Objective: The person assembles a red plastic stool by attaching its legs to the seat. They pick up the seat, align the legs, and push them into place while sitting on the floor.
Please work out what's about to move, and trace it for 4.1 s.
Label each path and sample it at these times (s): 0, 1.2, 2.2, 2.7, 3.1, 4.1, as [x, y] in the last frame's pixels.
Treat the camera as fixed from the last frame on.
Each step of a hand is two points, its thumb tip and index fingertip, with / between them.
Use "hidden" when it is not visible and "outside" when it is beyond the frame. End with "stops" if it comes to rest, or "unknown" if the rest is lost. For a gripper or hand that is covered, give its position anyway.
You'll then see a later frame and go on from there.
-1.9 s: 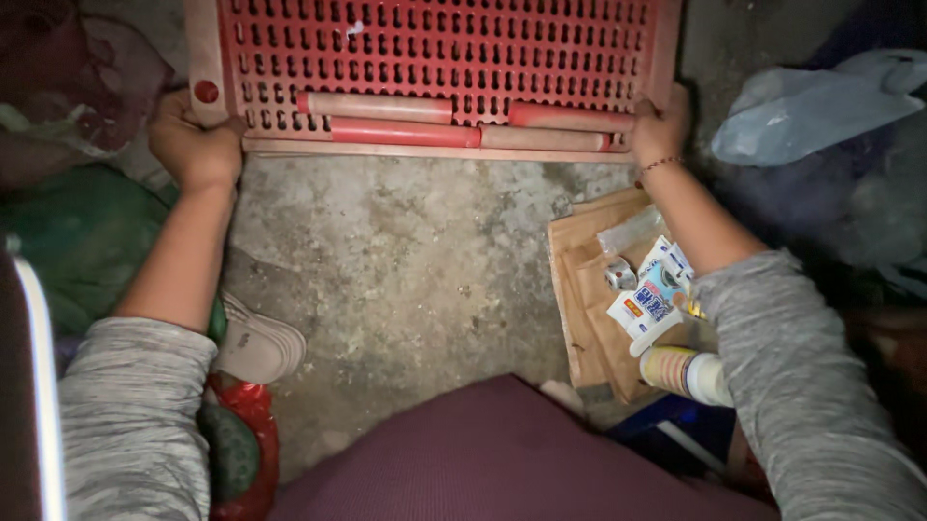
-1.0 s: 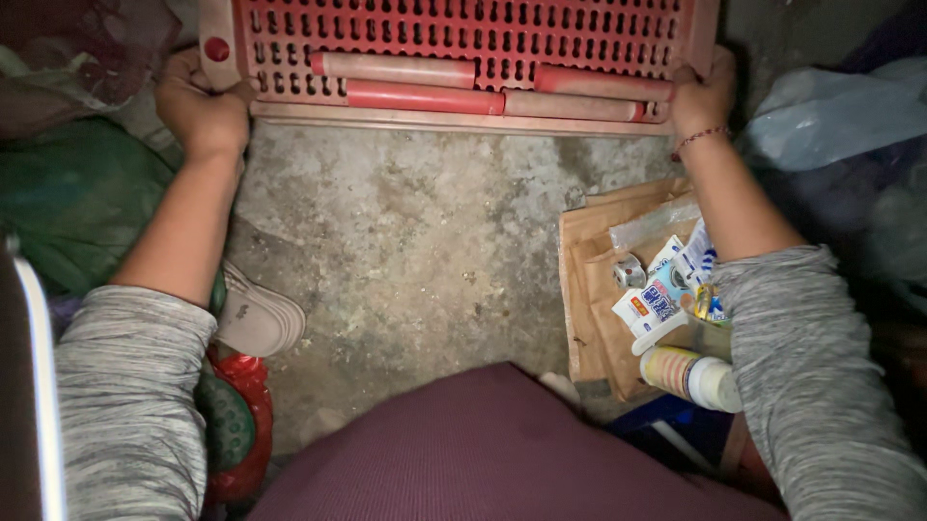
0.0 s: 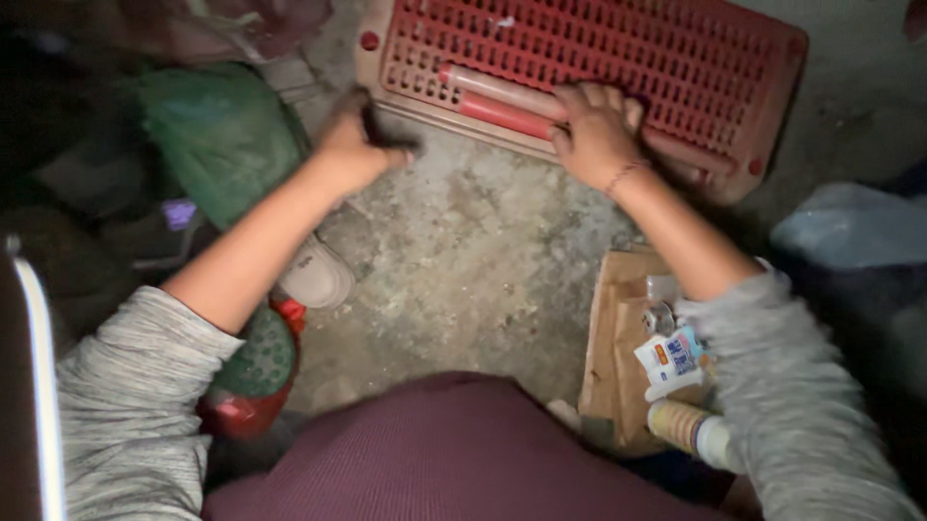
red perforated plastic seat: [582, 69] [523, 69] [540, 41] [629, 139] stops
faded pink leg with red tips: [510, 94] [426, 6] outside outside [656, 401] outside
left hand: [408, 154]/[369, 90] [415, 84]/[381, 31] [401, 50]/outside [415, 61]/outside [624, 493]/[450, 350] outside
right hand: [561, 133]/[566, 98] outside unknown

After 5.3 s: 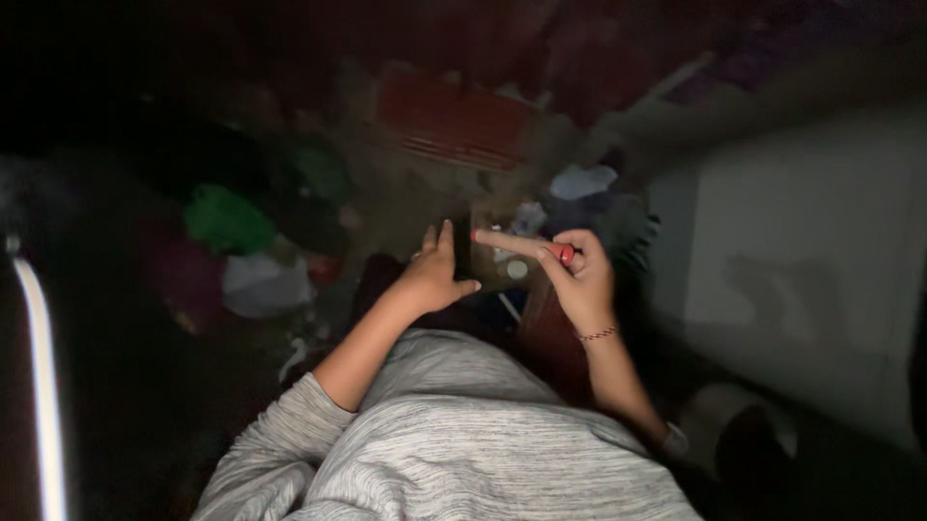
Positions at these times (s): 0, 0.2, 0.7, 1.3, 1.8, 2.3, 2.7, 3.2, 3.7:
red perforated plastic seat: [456, 123] [456, 123] [456, 123] [456, 123] [456, 123] [488, 93] stops
faded pink leg with red tips: [521, 245] [502, 189] [459, 87] outside outside [408, 4] outside [415, 0] [418, 0]
left hand: [477, 289]/[443, 219] [465, 246]/[417, 186] [427, 155]/[371, 107] [433, 107]/[382, 73] [402, 108]/[363, 73] [412, 100]/[382, 62] [408, 99]/[388, 60] [402, 97]/[393, 57] [401, 95]/[392, 59]
right hand: [541, 252]/[556, 241] [521, 195]/[535, 178] [475, 94]/[484, 76] outside outside [426, 8]/outside outside outside outside

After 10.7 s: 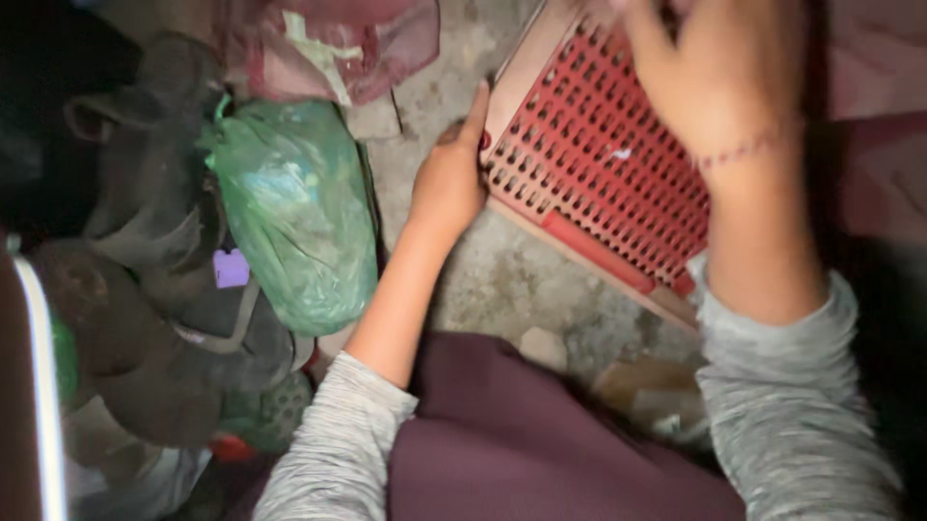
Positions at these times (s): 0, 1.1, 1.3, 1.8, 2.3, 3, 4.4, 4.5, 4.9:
red perforated plastic seat: [630, 171] [654, 217] stops
red tubular plastic leg: [597, 253] [597, 253] [597, 253] [597, 253] [597, 253] [597, 253] [571, 283] [579, 278] [569, 274]
left hand: [468, 170]/[476, 88] [521, 357]/[494, 333] [496, 336]/[492, 325] [463, 318]/[435, 288] [515, 336]/[515, 291] [735, 505]/[826, 469] [482, 331]/[476, 279] [477, 330]/[471, 278] [491, 355]/[465, 281]
right hand: [616, 40]/[653, 25] outside outside [583, 285]/[593, 261] [545, 258]/[542, 230] [520, 258]/[525, 240] [547, 263]/[538, 245] [556, 270]/[548, 246] [580, 275]/[589, 241]

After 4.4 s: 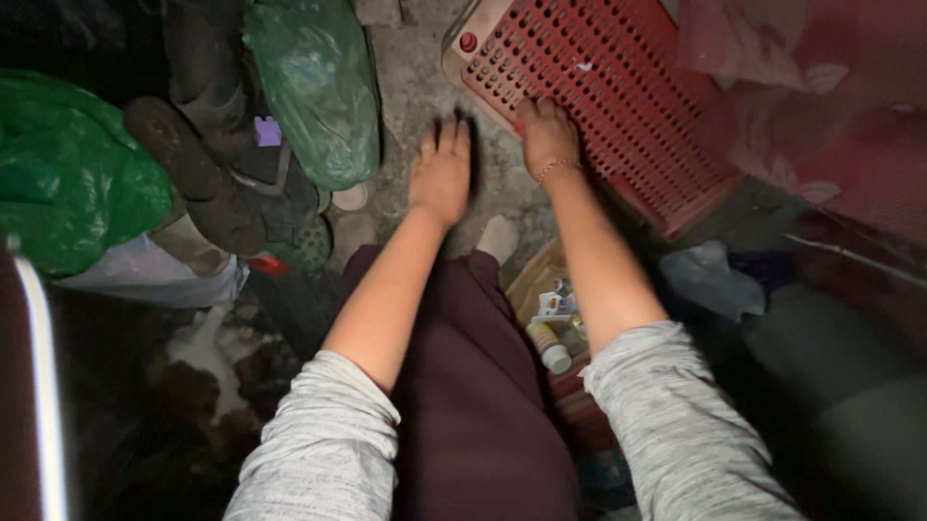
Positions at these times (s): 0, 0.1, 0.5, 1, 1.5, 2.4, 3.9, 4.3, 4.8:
red tubular plastic leg: [542, 142] [546, 133] [511, 90] [525, 167] [541, 447] outside [810, 296] [712, 96] [684, 68]
left hand: [457, 168]/[461, 120] [453, 166]/[458, 119] [460, 189]/[451, 117] [491, 211]/[450, 135] [496, 355]/[479, 309] outside/[558, 473] [658, 312]/[614, 274] [669, 289]/[647, 232] [645, 256]/[620, 190]
right hand: [532, 127]/[528, 108] [534, 132]/[533, 107] [535, 114]/[548, 83] [548, 196]/[569, 174] [552, 484]/[574, 467] outside [775, 293]/[807, 265] [699, 125]/[724, 93] [674, 97]/[697, 66]

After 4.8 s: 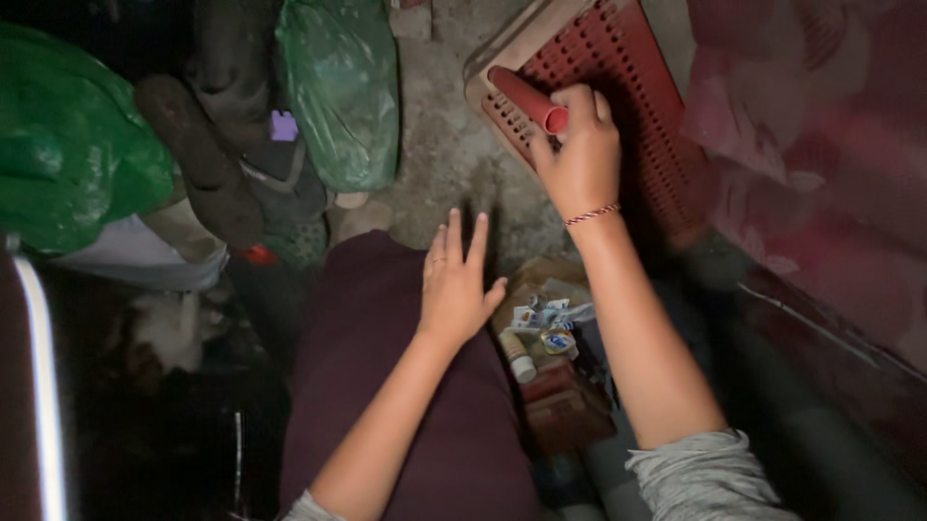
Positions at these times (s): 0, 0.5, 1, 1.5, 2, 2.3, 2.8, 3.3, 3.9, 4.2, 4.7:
red tubular plastic leg: [527, 98] [516, 91] [516, 90] [515, 92] [518, 96] [515, 90] [509, 89] [507, 85] [508, 83] [513, 79] [516, 78]
left hand: [500, 281]/[479, 211] [516, 288]/[496, 210] [509, 283]/[485, 205] [511, 147]/[507, 128] [517, 96]/[527, 111] [504, 96]/[527, 108] [502, 88]/[528, 101] [499, 88]/[527, 92] [497, 88]/[510, 100] [509, 88]/[530, 99] [435, 190]/[429, 186]
right hand: [535, 125]/[555, 97] [521, 130]/[540, 98] [521, 125]/[547, 100] [521, 129]/[547, 104] [520, 124]/[547, 111] [509, 102]/[544, 107] [513, 120]/[531, 92] [511, 117]/[530, 104] [504, 109]/[539, 98] [520, 99]/[539, 92] [522, 112]/[532, 86]

